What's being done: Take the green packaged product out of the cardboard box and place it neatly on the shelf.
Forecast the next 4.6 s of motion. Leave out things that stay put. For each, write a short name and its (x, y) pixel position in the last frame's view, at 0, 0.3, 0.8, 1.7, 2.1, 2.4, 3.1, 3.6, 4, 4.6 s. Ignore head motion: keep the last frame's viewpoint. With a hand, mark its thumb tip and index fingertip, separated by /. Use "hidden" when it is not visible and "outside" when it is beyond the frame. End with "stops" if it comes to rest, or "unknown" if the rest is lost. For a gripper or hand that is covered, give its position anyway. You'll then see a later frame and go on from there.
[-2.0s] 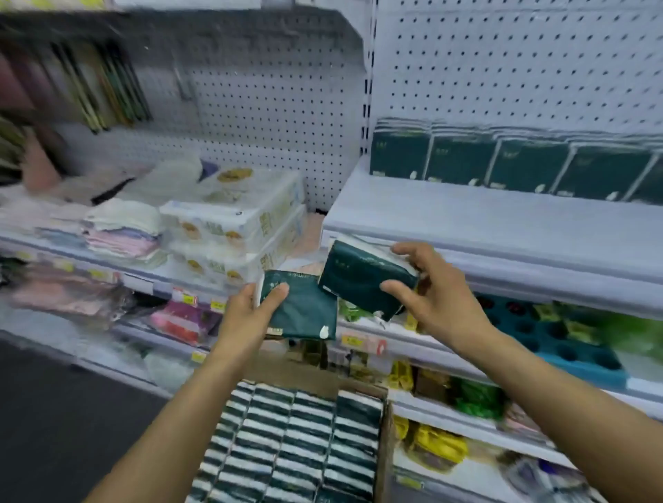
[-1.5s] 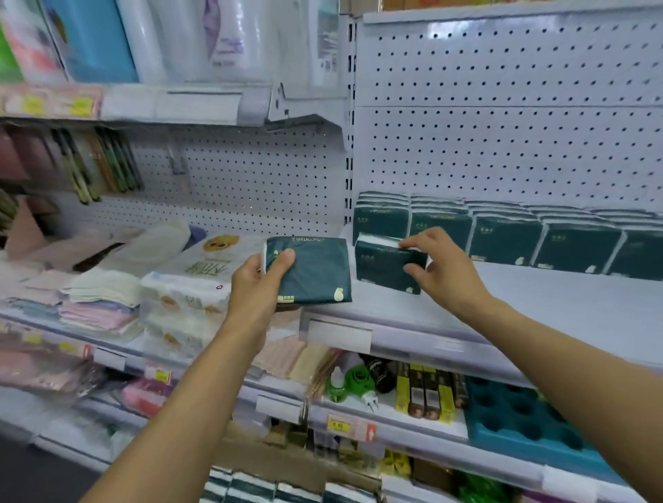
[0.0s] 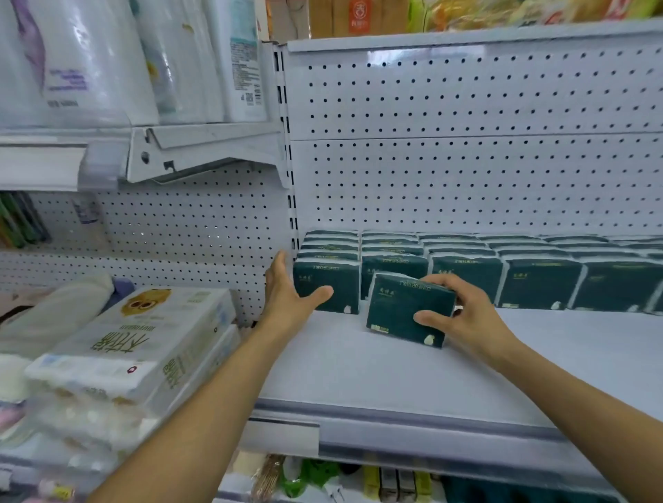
dark green tissue pack: (410, 309) (400, 293) (391, 285) stops
dark green tissue pack: hidden hidden hidden outside outside outside outside outside outside (500, 332)
dark green tissue pack: hidden hidden hidden hidden hidden hidden outside outside outside (393, 367)
left hand: (330, 285)/(283, 248) (342, 294)/(290, 243) (335, 291)/(300, 249) outside outside outside outside outside outside (372, 333)/(366, 331)
right hand: (415, 315)/(419, 286) (409, 300)/(414, 264) (404, 292)/(404, 260) outside outside outside outside outside outside/(404, 469) (512, 332)/(506, 294)

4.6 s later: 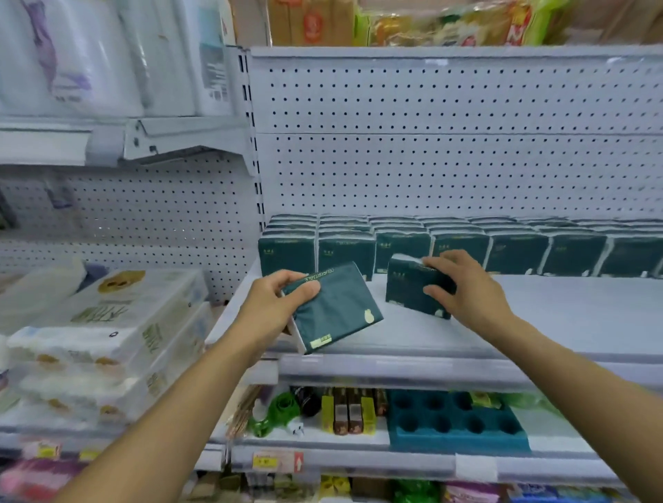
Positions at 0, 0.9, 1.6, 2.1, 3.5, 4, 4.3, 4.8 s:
dark green tissue pack: (420, 285) (399, 257) (407, 258) stops
dark green tissue pack: (334, 307) (364, 287) (474, 274) (462, 259) hidden hidden hidden hidden
left hand: (317, 282)/(314, 282) (354, 265)/(350, 267) (401, 282)/(401, 230) (397, 278)/(402, 232) outside outside outside outside
right hand: (428, 284)/(425, 257) (406, 262)/(406, 229) (483, 277)/(479, 253) (472, 258)/(467, 232) outside outside outside outside

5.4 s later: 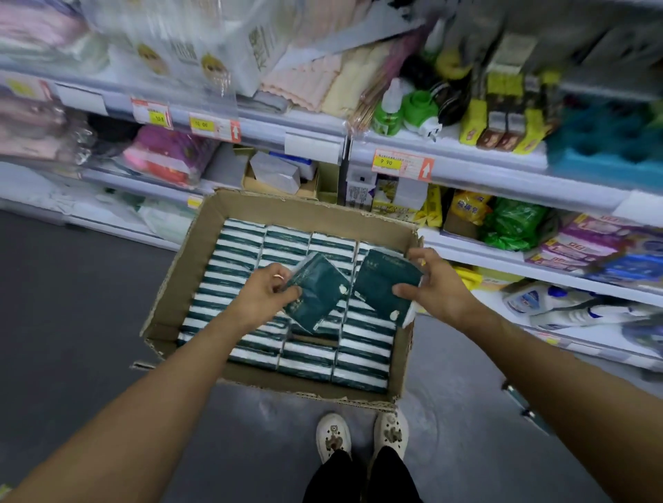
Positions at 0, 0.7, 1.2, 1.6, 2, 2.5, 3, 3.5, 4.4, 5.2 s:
dark green tissue pack: (386, 285) outside hidden outside outside outside outside stops
dark green tissue pack: (316, 291) (543, 163) outside outside outside outside outside outside outside outside
left hand: (299, 293)/(292, 286) (568, 174)/(535, 124) outside outside outside outside outside outside outside (472, 187)/(445, 133)
right hand: (394, 287)/(405, 257) outside unknown

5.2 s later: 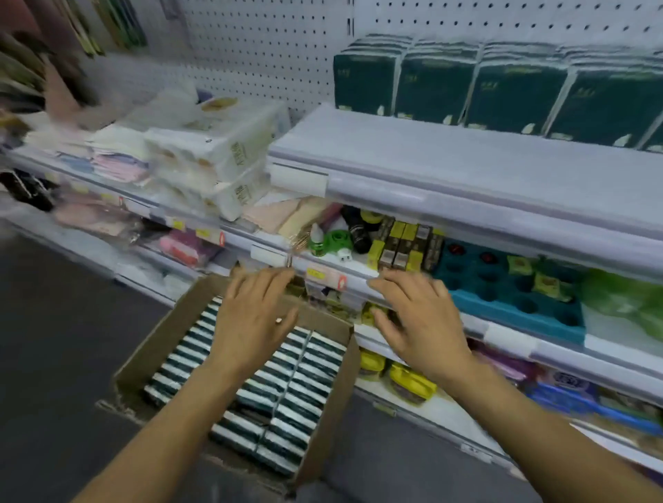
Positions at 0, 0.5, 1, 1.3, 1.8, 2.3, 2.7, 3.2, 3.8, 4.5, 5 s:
dark green tissue pack: hidden hidden (254, 402) (254, 403) (266, 337) (318, 262) (479, 195) outside outside outside outside
dark green tissue pack: hidden hidden hidden hidden (234, 365) (256, 281) (366, 227) (637, 186) outside outside outside
left hand: (297, 306)/(291, 271) (236, 379)/(242, 363) (230, 416)/(239, 392) (229, 420)/(237, 400) (219, 351)/(218, 344) (234, 257)/(242, 249) (332, 193)/(345, 184) (603, 133)/(593, 124) outside outside outside
right hand: (375, 308)/(371, 283) (284, 374)/(285, 368) (268, 393)/(274, 385) (277, 412)/(273, 402) (288, 333)/(289, 339) (360, 261)/(343, 242) (558, 190)/(528, 166) outside outside outside outside

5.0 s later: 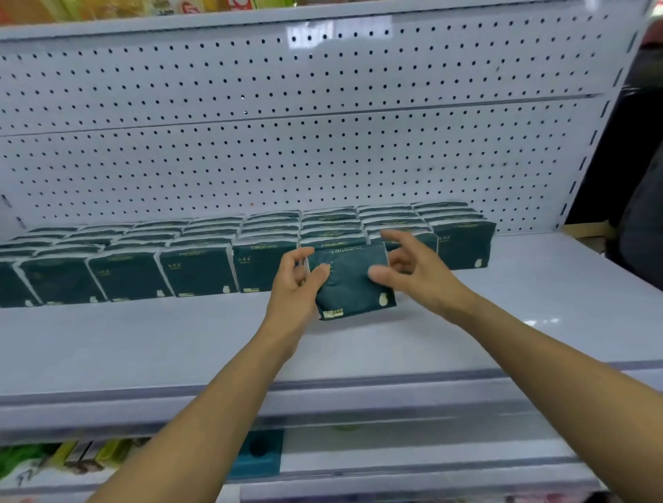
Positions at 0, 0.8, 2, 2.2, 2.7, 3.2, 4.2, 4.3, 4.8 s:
dark green tissue pack: (351, 280) (475, 258) (461, 261) (461, 261) hidden hidden hidden hidden hidden
left hand: (324, 262)/(316, 247) (404, 270)/(409, 218) (246, 384)/(216, 321) outside/(21, 440) outside outside outside outside outside
right hand: (372, 270)/(377, 237) (491, 257)/(503, 225) (314, 368)/(325, 312) (127, 489)/(144, 411) outside outside outside outside outside

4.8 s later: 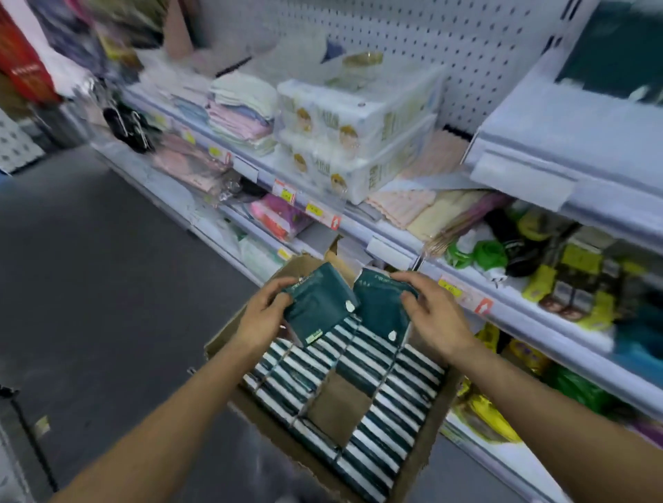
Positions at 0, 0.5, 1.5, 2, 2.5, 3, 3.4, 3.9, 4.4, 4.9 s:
dark green tissue pack: (382, 304) (417, 212) (630, 70) (627, 53) (642, 52) (642, 52) (642, 52) (642, 52) (642, 52) hidden
dark green tissue pack: (319, 303) (340, 202) (534, 73) (545, 56) outside outside outside outside outside hidden
left hand: (284, 295)/(300, 283) (320, 165)/(330, 169) (504, 16)/(513, 28) (513, 3)/(528, 4) (662, 2)/outside (622, 88)/outside (608, 84)/outside (635, 69)/outside (419, 221)/(426, 173) (341, 331)/(344, 307)
right hand: (402, 292)/(390, 274) (434, 210)/(440, 179) (652, 81)/outside (658, 67)/outside outside outside outside outside (477, 243)/(504, 204) (384, 354)/(394, 336)

